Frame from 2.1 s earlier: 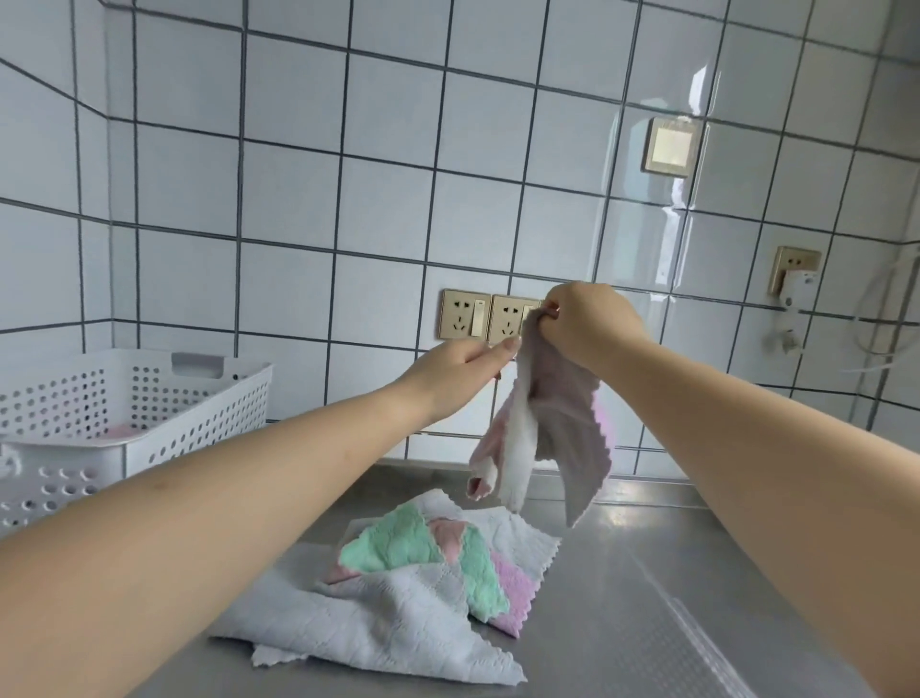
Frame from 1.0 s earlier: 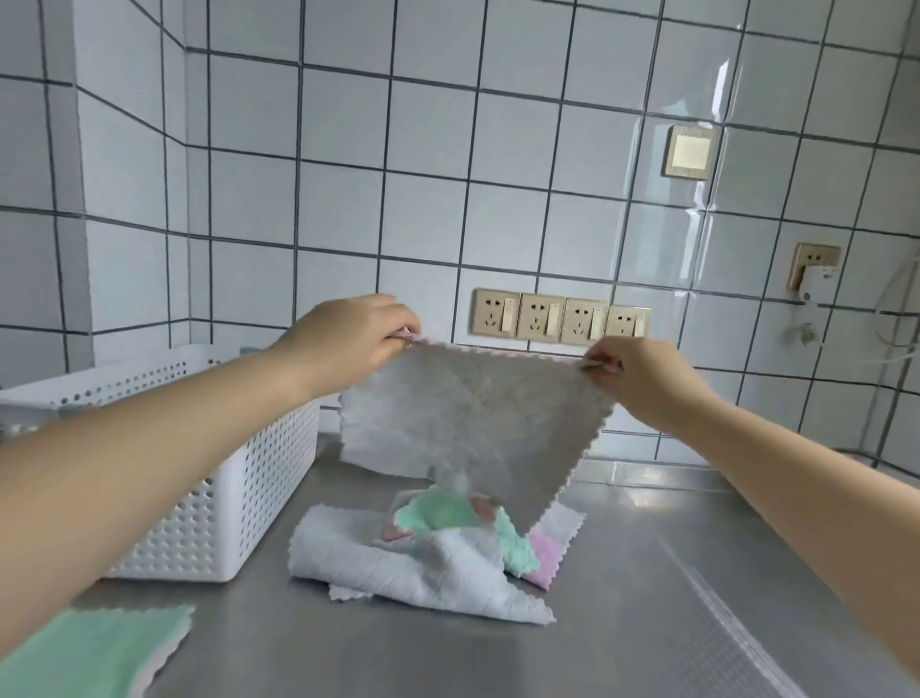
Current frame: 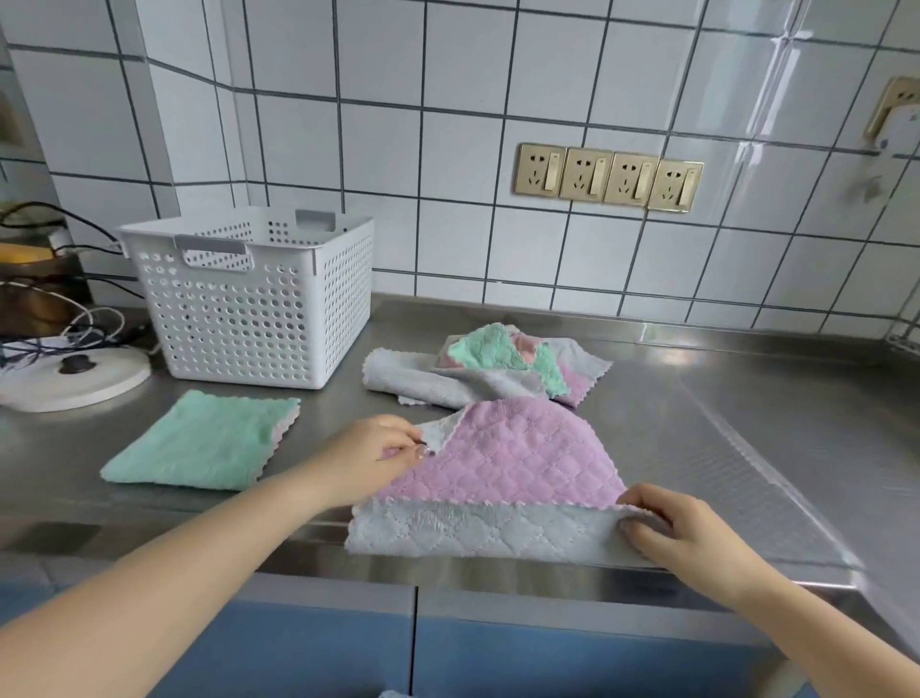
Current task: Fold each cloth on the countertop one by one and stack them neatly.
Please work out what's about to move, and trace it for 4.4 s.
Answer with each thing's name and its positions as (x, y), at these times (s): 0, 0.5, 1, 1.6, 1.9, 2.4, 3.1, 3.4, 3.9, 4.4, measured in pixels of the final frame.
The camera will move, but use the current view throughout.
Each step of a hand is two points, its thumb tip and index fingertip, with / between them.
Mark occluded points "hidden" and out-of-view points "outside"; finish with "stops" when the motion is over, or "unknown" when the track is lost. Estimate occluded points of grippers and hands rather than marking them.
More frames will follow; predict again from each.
grey and purple cloth: (500, 482) (492, 477) (496, 484) (499, 490) (498, 476) (494, 470) (497, 476) (477, 471) (489, 529) (466, 553)
left hand: (424, 449)/(427, 460) (391, 429)/(394, 430) (412, 530)/(417, 504) (419, 443)/(426, 412) (428, 422)/(430, 394) (476, 441)/(480, 428) (456, 458)/(452, 420) (528, 532)/(529, 490) (400, 581)/(433, 536) (375, 560)/(446, 530)
right hand: (630, 522)/(620, 531) (624, 519)/(615, 526) (620, 508)/(615, 519) (596, 457)/(604, 469) (581, 438)/(599, 450) (505, 435)/(495, 428) (546, 464)/(557, 450) (510, 454)/(475, 445) (528, 486)/(488, 477) (554, 608)/(500, 545)

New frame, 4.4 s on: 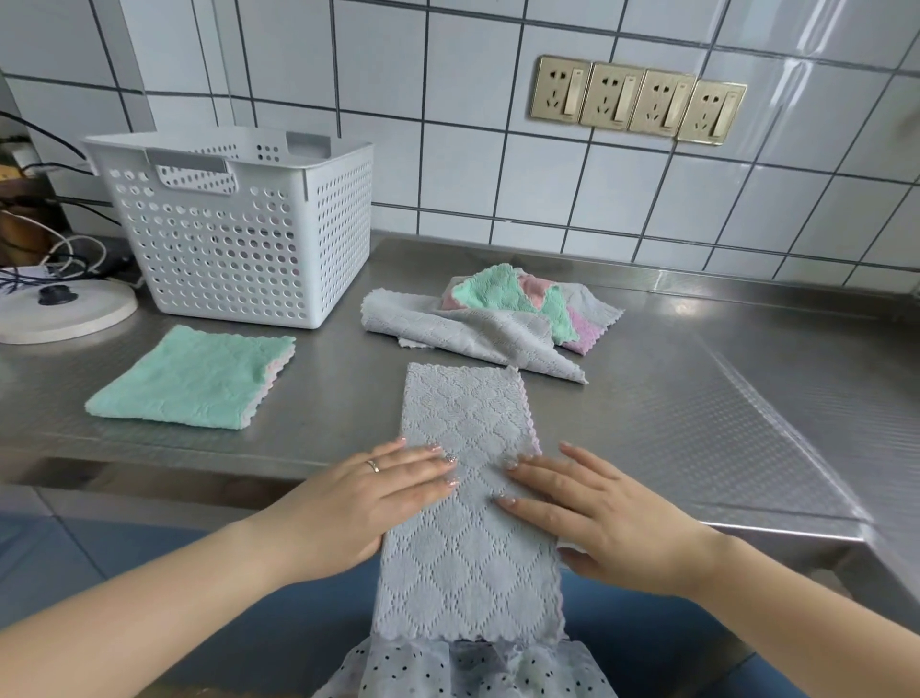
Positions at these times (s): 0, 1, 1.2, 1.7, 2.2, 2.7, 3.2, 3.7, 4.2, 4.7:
grey and purple cloth: (469, 496) (471, 406) (472, 407) (462, 407) (462, 407) (463, 403) (272, 328) (197, 366) (206, 389) (206, 389)
left hand: (375, 501)/(448, 474) (434, 398)/(432, 373) (437, 398)/(432, 371) (453, 395)/(458, 364) (441, 394)/(418, 361) (438, 397)/(460, 359) (245, 309)/(257, 264) (173, 349)/(179, 315) (206, 331)/(221, 300) (212, 343)/(218, 310)
right hand: (556, 552)/(504, 490) (513, 394)/(513, 374) (514, 394)/(517, 376) (468, 391)/(464, 379) (480, 400)/(489, 374) (481, 400)/(494, 367) (317, 341)/(313, 317) (244, 365)/(247, 350) (214, 350)/(228, 325) (232, 353)/(260, 321)

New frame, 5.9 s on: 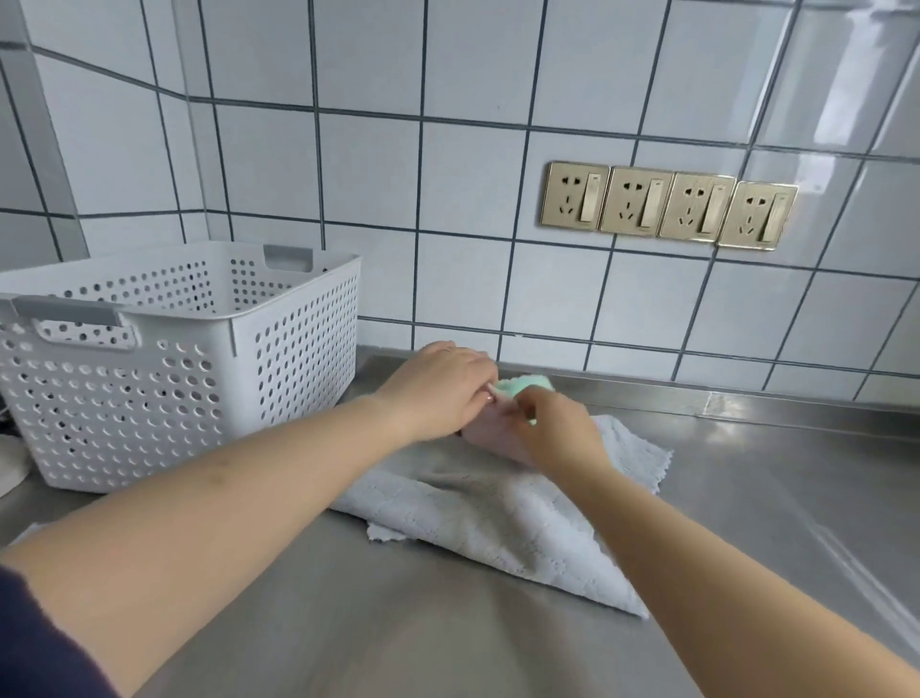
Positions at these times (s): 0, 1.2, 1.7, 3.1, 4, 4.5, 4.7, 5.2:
pink and green cloth: (506, 410) (561, 281) (551, 208) outside outside outside outside outside
grey and purple cloth: (627, 453) (515, 446) (523, 493) stops
left hand: (485, 387)/(486, 382) (527, 157)/(518, 178) (441, 92)/(446, 97) outside/(267, 661) (349, 583)/(346, 511) outside/(403, 615) outside/(370, 613) outside
right hand: (518, 411)/(511, 408) (701, 154)/(688, 155) (700, 113)/(709, 125) outside (592, 598)/(598, 540) outside/(465, 645) outside/(525, 647) (471, 642)/(433, 604)

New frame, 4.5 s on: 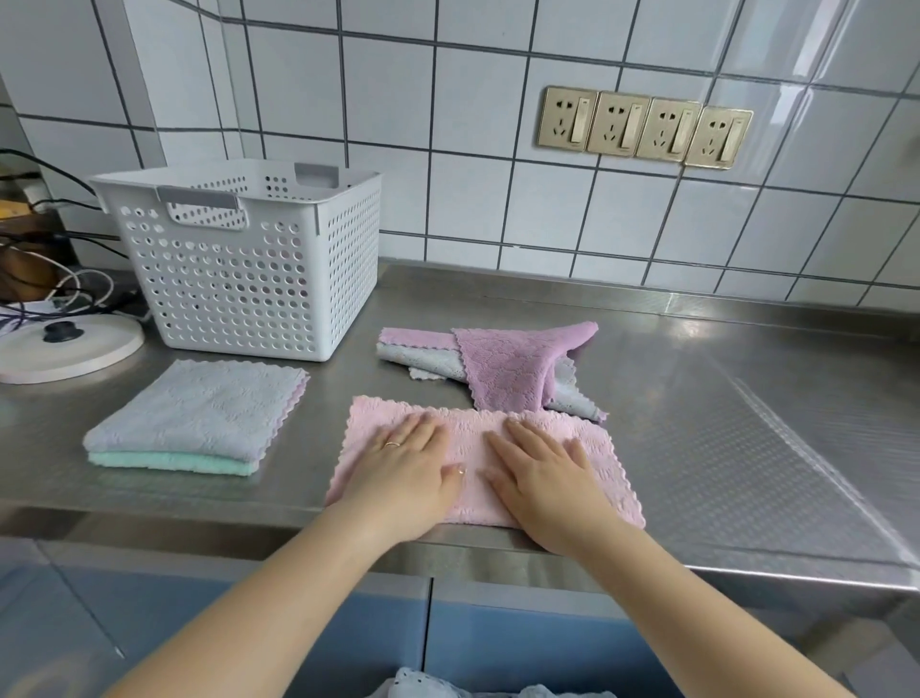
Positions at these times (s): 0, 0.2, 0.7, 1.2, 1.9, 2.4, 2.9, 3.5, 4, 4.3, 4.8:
pink and green cloth: (482, 463) (482, 463) (463, 462) (465, 487) (454, 526) (428, 537) (416, 448) (408, 456) stops
left hand: (458, 457)/(446, 409) (446, 456)/(423, 410) (497, 551)/(501, 542) (396, 519)/(416, 527) (365, 550)/(433, 521) (396, 505)/(423, 489) (367, 460)/(312, 373) (364, 453)/(388, 441) (397, 436)/(414, 403) (405, 454)/(392, 408) (379, 462)/(345, 413)
right hand: (491, 466)/(487, 426) (526, 472)/(525, 427) (491, 420)/(464, 406) (500, 437)/(463, 435) (548, 524)/(489, 489) (513, 569)/(478, 530) (468, 402)/(465, 419) (468, 429)/(444, 414) (433, 413)/(415, 398) (405, 452)/(404, 413) (450, 436)/(449, 414)

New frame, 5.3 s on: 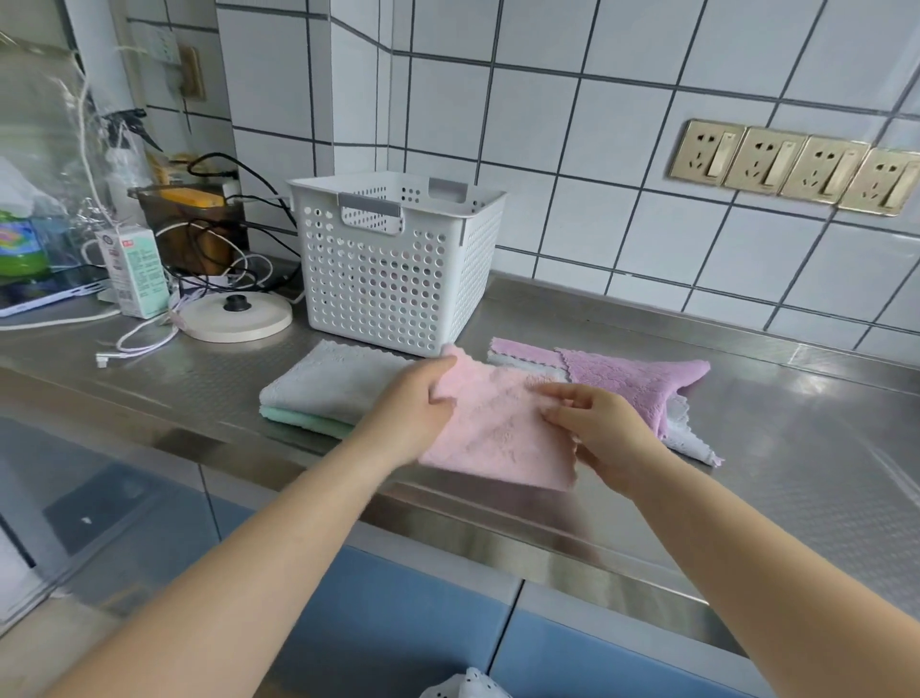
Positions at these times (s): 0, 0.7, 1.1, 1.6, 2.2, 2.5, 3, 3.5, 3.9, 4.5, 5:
pink and green cloth: (499, 425) (344, 369) stops
grey and purple cloth: (632, 386) (632, 386) (632, 386) (632, 386) (618, 383) (634, 379) (656, 344) (660, 261) (616, 260) (572, 460) (570, 483)
left hand: (453, 393)/(453, 347) (315, 352)/(317, 319) (336, 336)/(356, 311) (348, 361)/(357, 334) (550, 397)/(571, 389) (588, 398)/(603, 403) (610, 284)/(618, 291) (622, 163)/(631, 165) (563, 157)/(564, 159) (470, 474)/(474, 477) (480, 414)/(484, 410)
right hand: (542, 412)/(531, 392) (387, 364)/(403, 350) (361, 358)/(366, 327) (365, 369)/(383, 348) (583, 426)/(589, 422) (616, 398)/(610, 408) (733, 287)/(705, 288) (828, 182)/(796, 188) (777, 187)/(764, 196) (721, 526)/(709, 533) (704, 473)/(700, 490)

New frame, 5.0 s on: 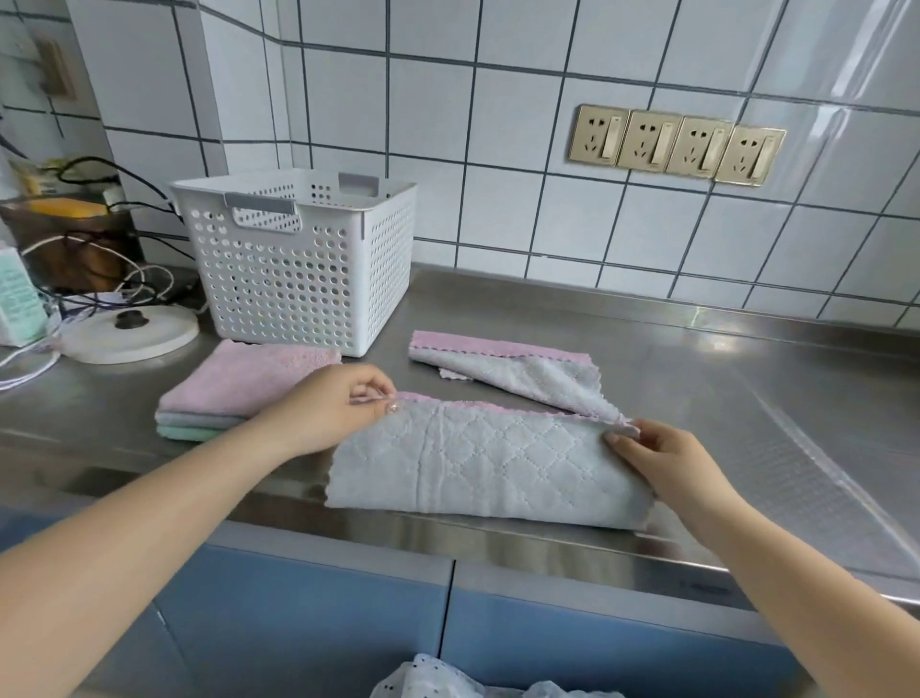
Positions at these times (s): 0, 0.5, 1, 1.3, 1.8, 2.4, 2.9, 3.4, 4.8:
grey and purple cloth: (489, 461) (487, 445) (486, 445) (486, 445) (473, 439) (476, 504) (458, 514) (460, 423) (450, 429)
left hand: (396, 406)/(400, 401) (412, 380)/(416, 374) (479, 424)/(482, 410) (470, 434)/(461, 398) (501, 505)/(499, 499) (398, 490)/(409, 498) (364, 546)/(425, 491) (410, 436)/(421, 445) (433, 416)/(429, 383)
right hand: (606, 434)/(605, 450) (582, 412)/(592, 422) (507, 426)/(497, 396) (511, 442)/(515, 410) (514, 422)/(485, 417) (524, 458)/(491, 465) (545, 574)/(491, 499) (508, 422)/(537, 447) (467, 420)/(475, 393)

